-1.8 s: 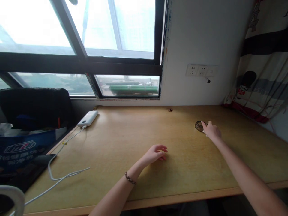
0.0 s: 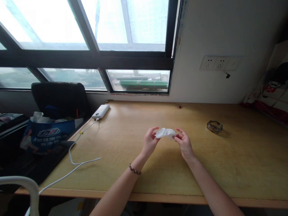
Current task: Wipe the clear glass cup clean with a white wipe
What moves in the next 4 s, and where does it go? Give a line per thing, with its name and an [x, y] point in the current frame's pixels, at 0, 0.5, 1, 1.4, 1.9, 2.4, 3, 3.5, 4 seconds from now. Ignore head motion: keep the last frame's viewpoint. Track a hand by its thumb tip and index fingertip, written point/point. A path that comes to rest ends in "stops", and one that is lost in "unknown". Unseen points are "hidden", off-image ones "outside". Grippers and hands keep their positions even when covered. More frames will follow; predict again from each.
white wipe: [165, 133] [166, 133] [167, 135] [166, 138] [167, 135] [167, 138] [167, 138] [168, 138] [170, 137]
left hand: [162, 136]/[159, 129] [159, 136]/[158, 129] [161, 138]/[162, 133] [161, 138]/[163, 131] [165, 139]/[163, 128] [162, 135]/[160, 140] [166, 139]/[160, 130] [167, 142]/[159, 125] [167, 144]/[162, 126]
right hand: [174, 136]/[177, 129] [175, 135]/[176, 133] [174, 139]/[175, 131] [173, 139]/[172, 132] [174, 137]/[175, 137] [173, 138]/[177, 139] [172, 138]/[176, 130] [176, 134]/[175, 134] [179, 133]/[177, 135]

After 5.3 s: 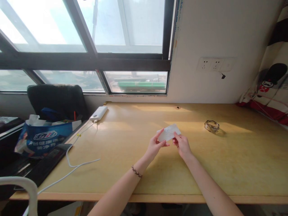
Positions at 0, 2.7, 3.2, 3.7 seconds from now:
white wipe: [169, 133] [222, 148] stops

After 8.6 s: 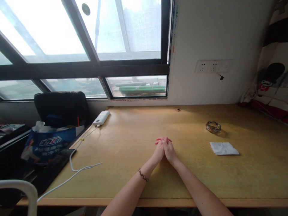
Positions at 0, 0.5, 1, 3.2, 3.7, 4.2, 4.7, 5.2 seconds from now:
white wipe: [224, 149] [224, 149] [224, 149] [224, 149] [224, 149] [224, 149] [230, 150] [182, 162]
right hand: [163, 138]/[157, 141] [162, 139]/[157, 141] [161, 139]/[157, 141] [161, 140]/[157, 141] [161, 140]/[157, 141] [163, 141]/[165, 131] [208, 147]/[208, 143] [182, 154]/[178, 152]

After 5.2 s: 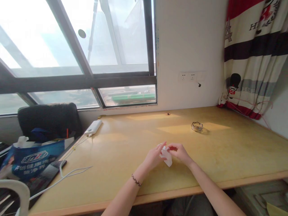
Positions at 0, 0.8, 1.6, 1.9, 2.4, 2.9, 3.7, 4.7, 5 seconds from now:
clear glass cup: [197, 127] [195, 127] [144, 136] [127, 128] [119, 132] stops
white wipe: [167, 156] [114, 157] [116, 157] [116, 157] [116, 157] [116, 157] [105, 157] [107, 154] [107, 154]
left hand: [164, 157]/[166, 145] [133, 161]/[139, 146] [148, 143]/[145, 140] [129, 134]/[128, 132] [121, 136]/[119, 134] unknown
right hand: [168, 150]/[166, 150] [192, 130]/[192, 129] [159, 145]/[155, 137] [162, 145]/[159, 137] [161, 147]/[158, 139] [161, 147]/[158, 139] [160, 148]/[156, 141] [152, 151]/[148, 146] [152, 150]/[149, 145]

